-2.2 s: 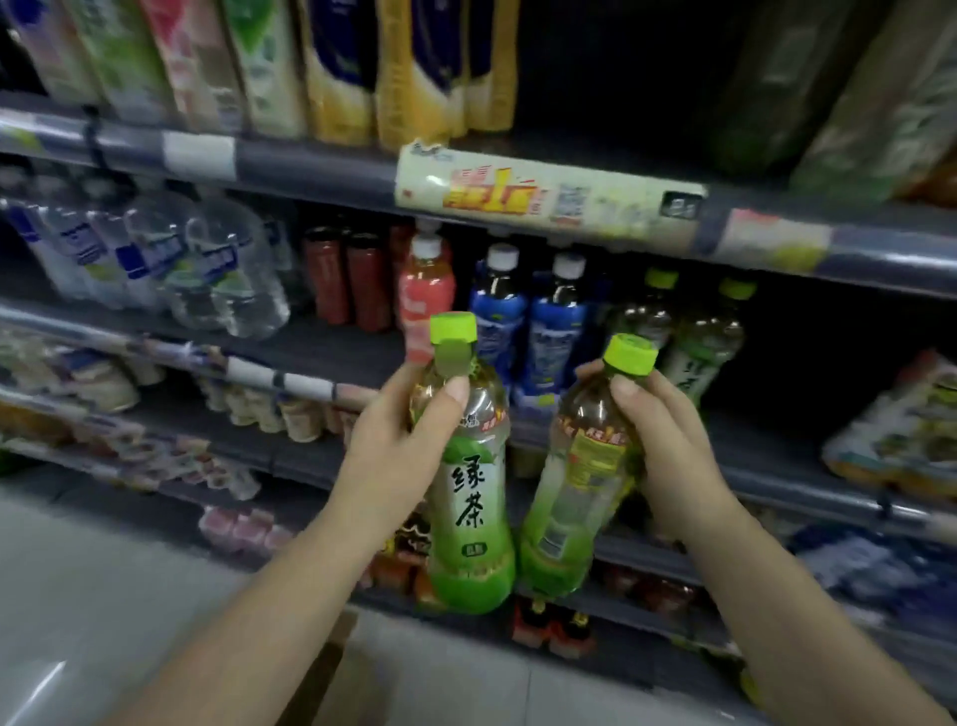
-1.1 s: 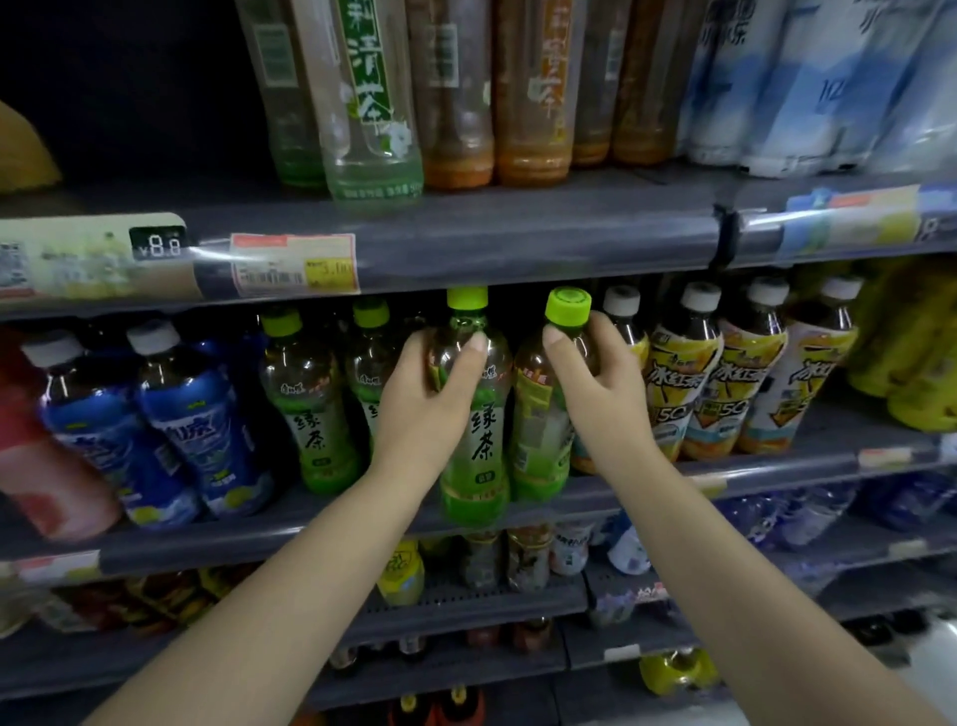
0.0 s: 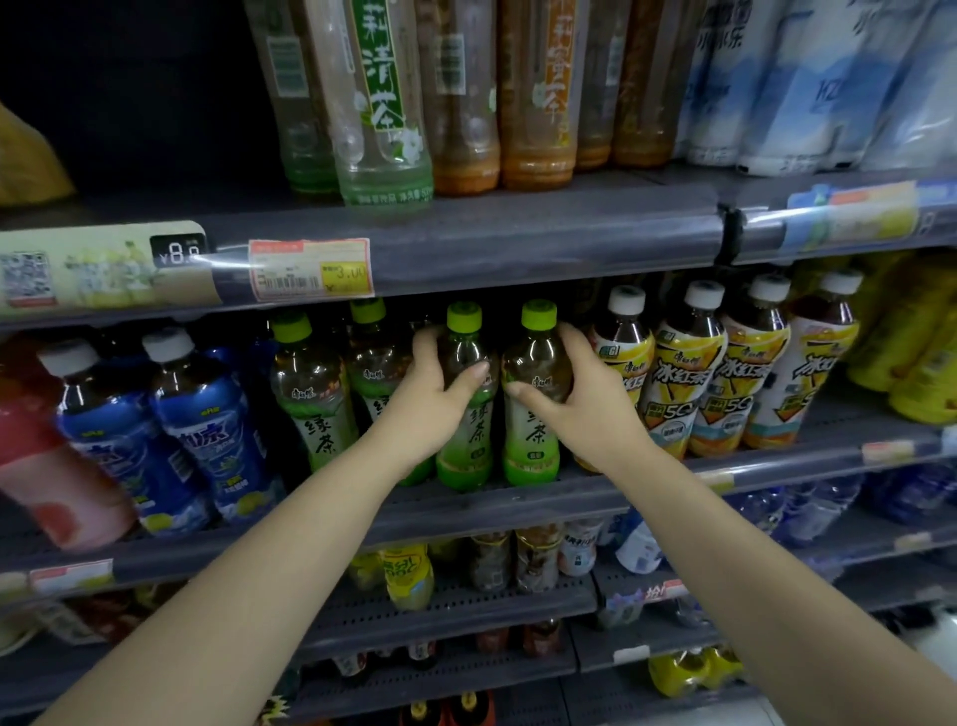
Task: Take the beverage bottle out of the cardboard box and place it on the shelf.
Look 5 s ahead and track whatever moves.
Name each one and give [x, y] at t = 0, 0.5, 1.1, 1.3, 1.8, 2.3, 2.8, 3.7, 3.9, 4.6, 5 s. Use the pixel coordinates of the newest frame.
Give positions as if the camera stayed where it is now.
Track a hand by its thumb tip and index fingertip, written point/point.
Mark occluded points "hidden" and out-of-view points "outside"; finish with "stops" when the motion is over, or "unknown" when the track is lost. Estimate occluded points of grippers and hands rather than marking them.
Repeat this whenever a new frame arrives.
green tea bottle with green cap: [465, 401] [471, 400] [477, 392] [479, 389] [472, 392] [468, 380] [473, 372] [482, 361] [479, 361] [407, 383] hidden
green tea bottle with green cap: [534, 397] [537, 397] [538, 390] [538, 386] [535, 386] [528, 376] [531, 369] [536, 357] [533, 360] [458, 386] hidden
left hand: [484, 356]/[436, 314] [500, 373]/[434, 324] [493, 403]/[436, 337] [493, 401]/[437, 333] [493, 459]/[442, 395] [502, 453]/[456, 393] [503, 448]/[473, 392] [499, 424]/[461, 370] [490, 437]/[463, 384] [263, 651]/[256, 599] outside
right hand: [508, 385]/[540, 325] [524, 409]/[571, 316] [521, 414]/[572, 352] [523, 415]/[575, 352] [529, 446]/[558, 411] [527, 433]/[551, 399] [536, 453]/[540, 401] [540, 433]/[544, 380] [530, 432]/[541, 388] [224, 572]/[213, 536] outside

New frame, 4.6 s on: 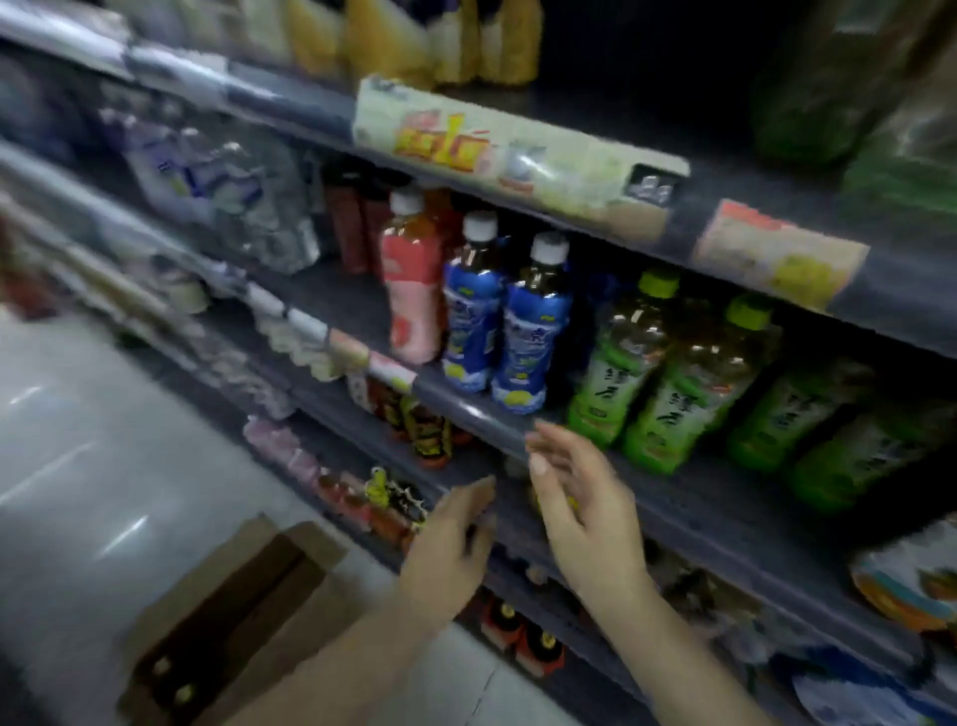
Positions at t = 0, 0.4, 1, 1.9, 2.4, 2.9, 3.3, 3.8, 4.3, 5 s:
green tea bottle with green cap: [187, 695] [187, 695] [187, 695] [187, 695] [194, 687] [162, 658] [121, 570] [43, 478] [333, 372] [819, 511]
green tea bottle with green cap: [165, 668] [165, 668] [165, 668] [165, 668] [177, 663] [182, 604] [178, 528] [199, 463] [497, 462] [927, 565]
left hand: [496, 515]/[510, 477] [184, 652]/[166, 611] [77, 693]/[64, 671] [184, 668]/[165, 674] [198, 677]/[177, 674] [175, 645]/[157, 638] [129, 560]/[94, 551] [51, 441]/[37, 419] [366, 272]/[379, 249] [934, 434]/[945, 402]
right hand: [533, 460]/[527, 422] [171, 541]/[160, 521] [58, 613]/[52, 600] [163, 644]/[160, 631] [178, 667]/[169, 652] [193, 608]/[171, 591] [179, 523]/[184, 502] [217, 442]/[205, 422] [552, 405]/[546, 385] outside

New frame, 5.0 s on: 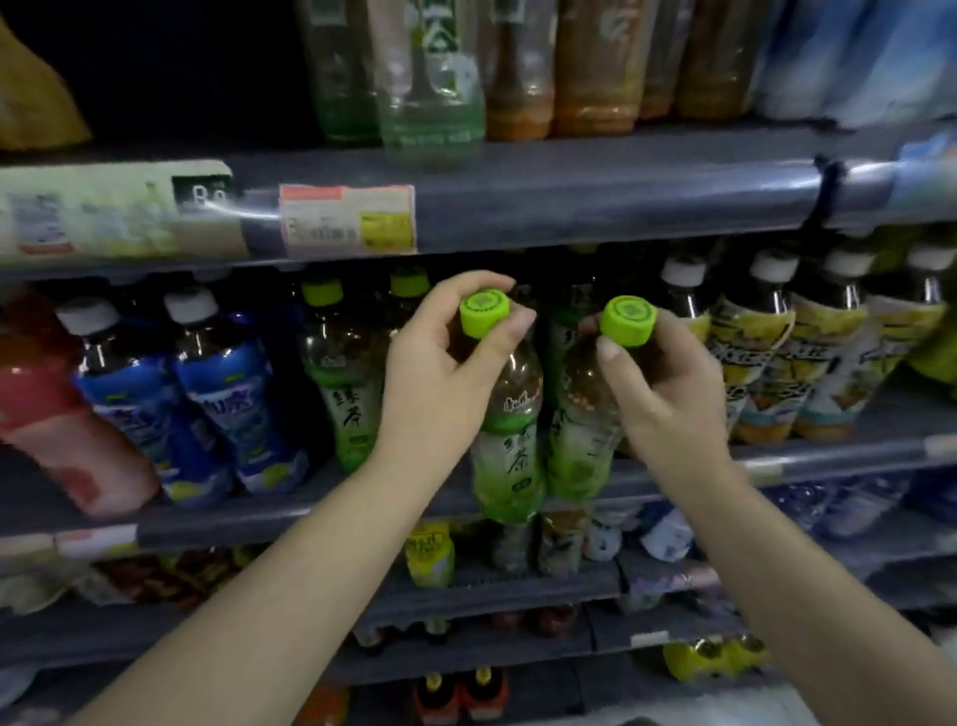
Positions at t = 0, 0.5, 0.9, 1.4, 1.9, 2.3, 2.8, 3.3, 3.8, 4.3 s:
green tea bottle with green cap: [504, 416] [510, 373] [497, 375] [496, 371] [489, 367] stops
green tea bottle with green cap: [592, 407] [574, 372] [563, 369] stops
green tea bottle with green cap: [344, 377] [344, 377] [344, 377] [344, 377] [344, 377] [344, 377] [343, 377] [331, 381] [319, 382] [317, 385]
green tea bottle with green cap: [401, 322] [401, 322] [401, 322] [401, 322] [401, 322] [401, 322] [411, 365] [400, 365] [392, 377] [393, 379]
left hand: [524, 312]/[516, 285] [538, 273]/[525, 250] [524, 277]/[505, 261] [516, 276]/[499, 256] [445, 331]/[451, 293] [371, 408]/[291, 350] [366, 415]/[339, 389] [348, 427]/[326, 398] [344, 431]/[310, 400] [466, 474]/[430, 410]
right hand: [602, 336]/[596, 322] [574, 301]/[574, 278] [537, 280]/[555, 281] [560, 283]/[573, 276] [562, 318]/[585, 268] [460, 422]/[511, 370] [382, 408]/[450, 367] [391, 407]/[443, 375] [373, 421]/[429, 389] [509, 437]/[556, 405]

